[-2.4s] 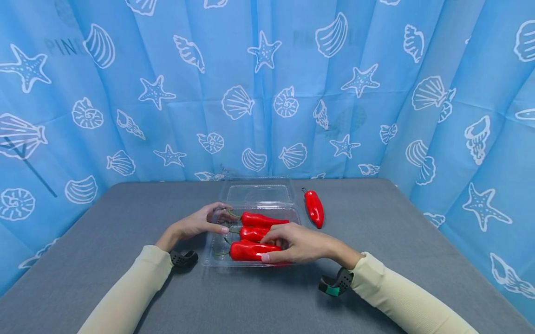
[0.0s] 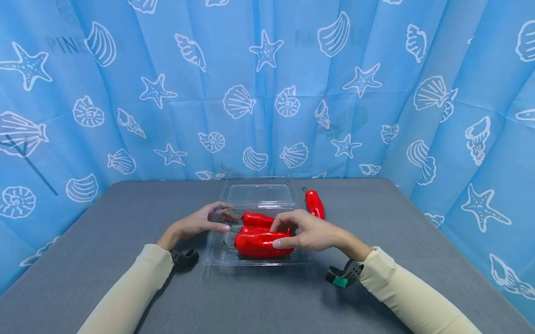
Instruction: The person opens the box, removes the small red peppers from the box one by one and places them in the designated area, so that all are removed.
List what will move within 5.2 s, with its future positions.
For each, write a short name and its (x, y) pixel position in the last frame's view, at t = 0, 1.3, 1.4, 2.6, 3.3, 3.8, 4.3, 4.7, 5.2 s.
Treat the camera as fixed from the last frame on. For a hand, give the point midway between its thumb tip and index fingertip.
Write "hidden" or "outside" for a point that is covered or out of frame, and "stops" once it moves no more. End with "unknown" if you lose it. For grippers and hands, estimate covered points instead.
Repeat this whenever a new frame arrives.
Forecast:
small red pepper: (262, 245) (314, 182) (319, 182) (336, 201) (335, 207) stops
right hand: (278, 242) (326, 184) (330, 184) (344, 202) (342, 206) (341, 205) (343, 202) (336, 196) (315, 196)

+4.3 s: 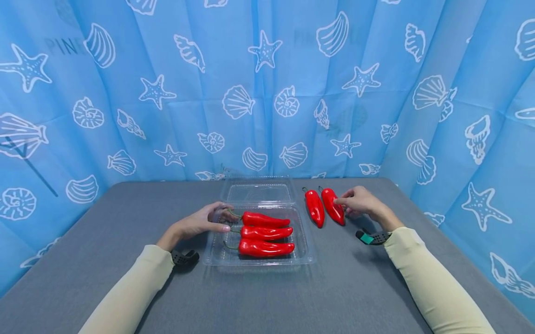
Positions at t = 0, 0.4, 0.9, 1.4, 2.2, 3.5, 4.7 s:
right hand: (343, 202) (336, 196) (314, 196) (299, 205) (284, 215) (273, 229) (273, 232)

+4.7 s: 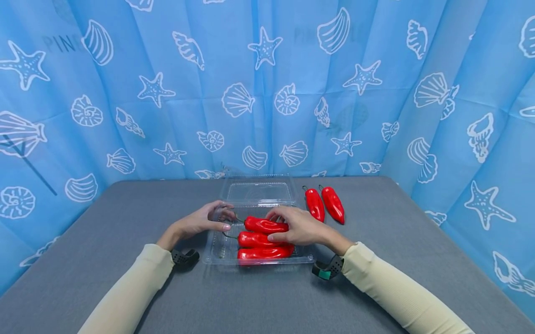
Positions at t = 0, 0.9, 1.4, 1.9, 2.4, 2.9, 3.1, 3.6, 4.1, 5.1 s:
small red pepper: (266, 225) (266, 225) (267, 216) (268, 209) (272, 203) (285, 199) (294, 197) (312, 191) (326, 184) (348, 188)
right hand: (273, 231) (275, 228) (278, 222) (280, 214) (284, 207) (295, 203) (304, 201) (321, 195) (336, 187) (356, 189)

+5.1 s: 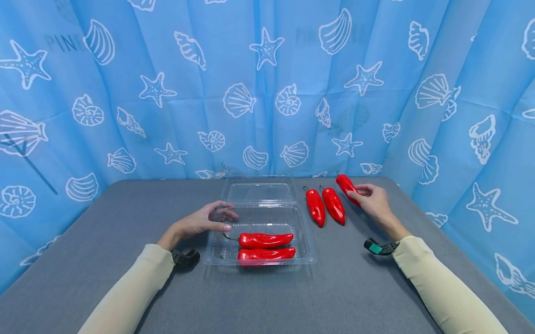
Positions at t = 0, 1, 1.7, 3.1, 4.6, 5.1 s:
small red pepper: (349, 189) (354, 203) (354, 203) (355, 204) hidden (355, 205)
right hand: (357, 190) (360, 203) (360, 203) (362, 204) (333, 194) (301, 213)

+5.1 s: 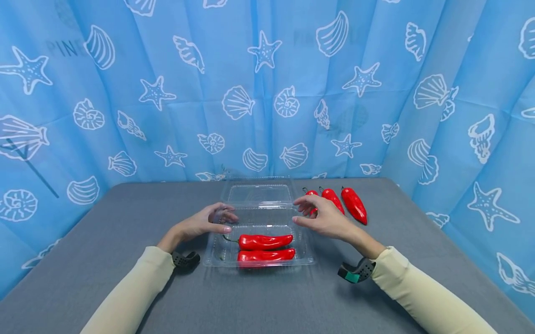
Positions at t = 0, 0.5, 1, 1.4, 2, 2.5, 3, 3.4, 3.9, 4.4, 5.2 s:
small red pepper: (264, 242) (264, 242) (264, 242) (262, 242) (263, 242) (263, 241) (264, 241) (264, 240) (265, 231) (272, 217) (303, 193)
right hand: (300, 214) (275, 228) (266, 240) (265, 243) (266, 244) (268, 241) (270, 242) (270, 240) (272, 232) (281, 218) (310, 193)

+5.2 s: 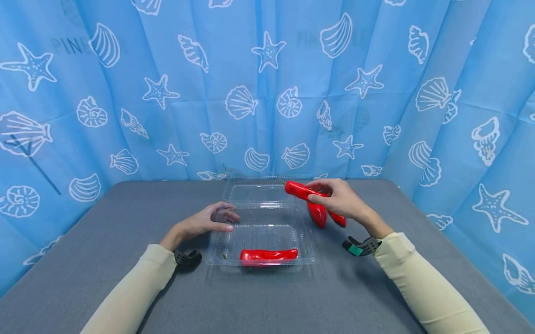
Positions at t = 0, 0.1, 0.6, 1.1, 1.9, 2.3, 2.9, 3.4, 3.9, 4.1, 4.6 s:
small red pepper: (305, 193) (308, 192) (330, 187) (361, 184) (379, 203) (377, 203) (372, 207) stops
right hand: (313, 193) (316, 191) (338, 186) (368, 183) (386, 201) (384, 200) (380, 196) (368, 189) (343, 188) (331, 191) (301, 210)

